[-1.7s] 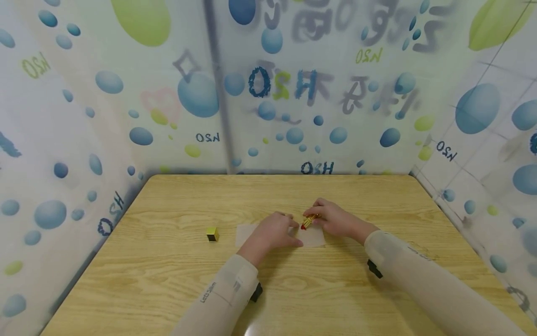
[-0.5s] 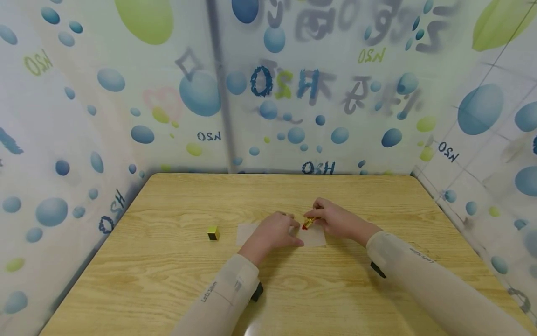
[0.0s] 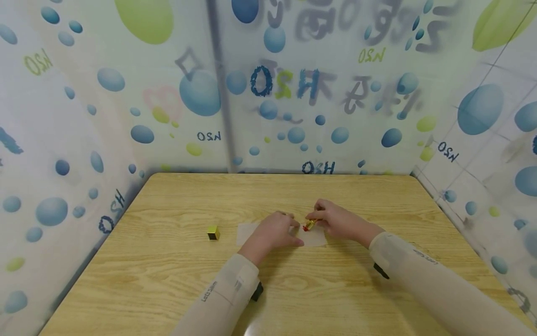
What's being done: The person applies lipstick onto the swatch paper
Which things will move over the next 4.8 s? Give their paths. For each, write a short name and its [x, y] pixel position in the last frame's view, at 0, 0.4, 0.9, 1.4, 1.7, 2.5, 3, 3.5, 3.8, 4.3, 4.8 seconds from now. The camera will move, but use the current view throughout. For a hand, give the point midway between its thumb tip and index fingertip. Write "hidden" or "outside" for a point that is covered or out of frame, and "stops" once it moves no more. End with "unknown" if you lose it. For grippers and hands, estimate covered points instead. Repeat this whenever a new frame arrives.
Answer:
gold lipstick with red tip: [310, 224] [312, 226] [314, 228] [316, 229] [318, 231] [320, 233] [323, 235] [327, 239] [328, 239] [325, 237] [322, 234]
right hand: [307, 223] [308, 224] [310, 226] [312, 228] [313, 228] [316, 232] [318, 234] [322, 237] [323, 237] [321, 235] [318, 232]

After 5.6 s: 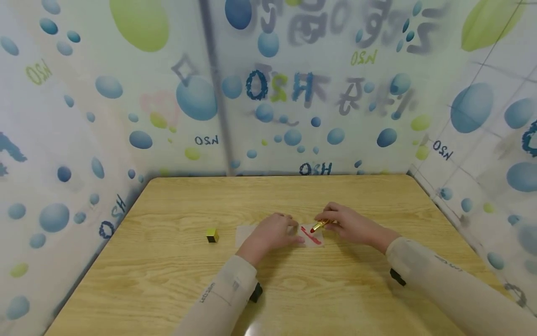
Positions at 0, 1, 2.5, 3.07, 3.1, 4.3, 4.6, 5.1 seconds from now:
gold lipstick with red tip: [320, 225] [312, 215] [286, 222] [284, 222] [284, 221] [279, 221] stops
left hand: [297, 233] [271, 229] [269, 234] stops
right hand: [317, 224] [308, 215] [282, 223] [280, 223] [280, 223] [275, 223] stops

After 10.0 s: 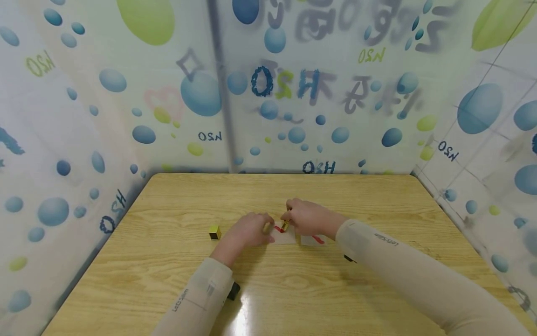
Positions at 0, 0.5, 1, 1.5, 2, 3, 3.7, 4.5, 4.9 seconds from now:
gold lipstick with red tip: [285, 225] [288, 227] [291, 230] [294, 233] [297, 234] [296, 229] [290, 228] [294, 220] [294, 217]
left hand: [269, 233] [270, 232] [270, 232] [269, 233] [270, 233] [269, 232] [270, 232] [270, 225] [259, 221]
right hand: [281, 223] [283, 225] [286, 228] [289, 230] [292, 232] [293, 226] [287, 226] [291, 218] [291, 216]

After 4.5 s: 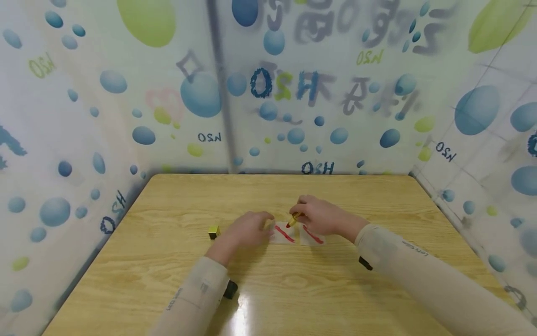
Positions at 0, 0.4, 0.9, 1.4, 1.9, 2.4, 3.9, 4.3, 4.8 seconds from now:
gold lipstick with red tip: [293, 220] [294, 217] [291, 217] [289, 217] [275, 212] [258, 216] [251, 220] stops
left hand: [270, 225] [258, 221] [238, 232] [234, 234] [239, 235] stops
right hand: [290, 219] [291, 216] [288, 214] [285, 216] [271, 210] [255, 213] [246, 219] stops

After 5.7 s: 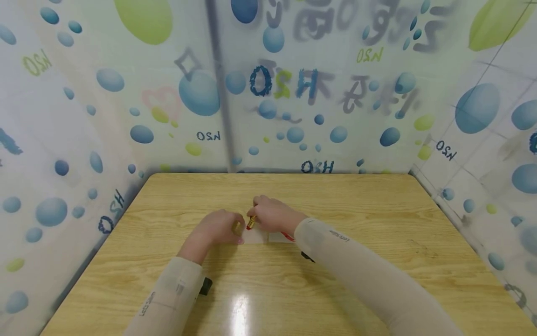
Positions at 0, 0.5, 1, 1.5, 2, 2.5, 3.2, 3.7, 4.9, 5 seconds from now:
gold lipstick with red tip: [252, 222] [255, 223] [256, 225] [257, 227] [259, 230] [263, 233] [266, 234] [265, 233] [287, 199] [289, 196]
left hand: [239, 235] [238, 234] [238, 234] [238, 234] [238, 234] [238, 234] [238, 234] [239, 234] [244, 213] [249, 208]
right hand: [247, 220] [249, 222] [251, 223] [251, 225] [254, 228] [258, 230] [262, 232] [261, 231] [278, 200] [281, 196]

